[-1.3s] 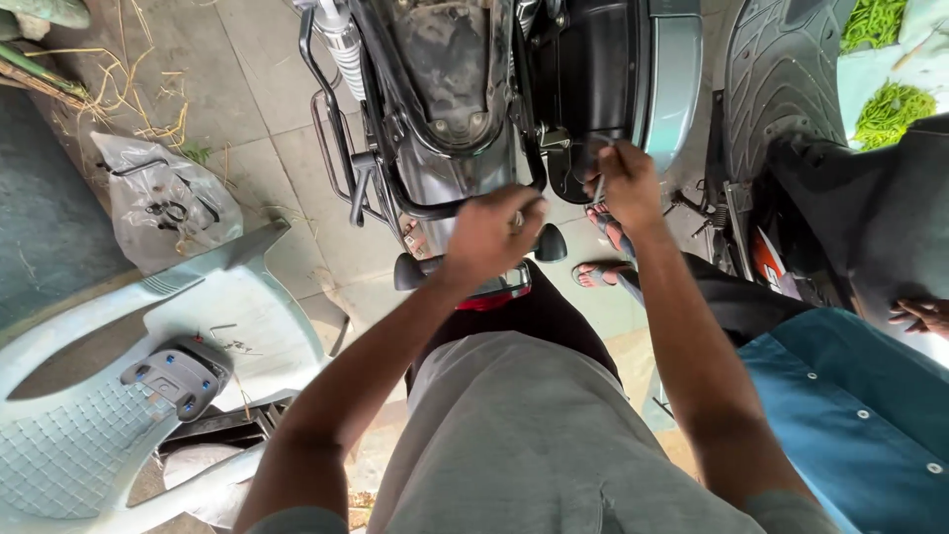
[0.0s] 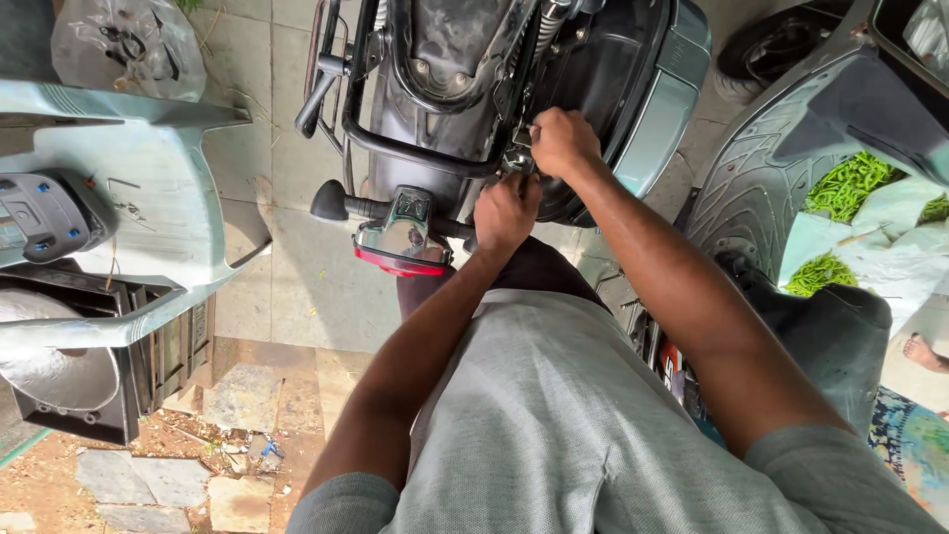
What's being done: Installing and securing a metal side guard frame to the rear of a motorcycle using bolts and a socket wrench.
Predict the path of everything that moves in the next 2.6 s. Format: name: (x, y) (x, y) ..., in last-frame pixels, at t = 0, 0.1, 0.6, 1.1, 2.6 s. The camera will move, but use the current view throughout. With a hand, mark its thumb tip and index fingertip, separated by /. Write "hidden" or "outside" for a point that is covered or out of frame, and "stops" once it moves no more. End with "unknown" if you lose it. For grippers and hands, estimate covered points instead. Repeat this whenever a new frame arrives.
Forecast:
metal socket wrench: (520, 166) (519, 160) (519, 191) (485, 240) (479, 248)
left hand: (535, 176)/(526, 188) (539, 168)/(525, 180) (538, 222)/(527, 222) (484, 249)/(475, 251) (474, 254)/(465, 266)
right hand: (534, 130)/(535, 131) (538, 122)/(535, 122) (530, 136)/(533, 115) (525, 129)/(525, 114) (521, 129)/(527, 125)

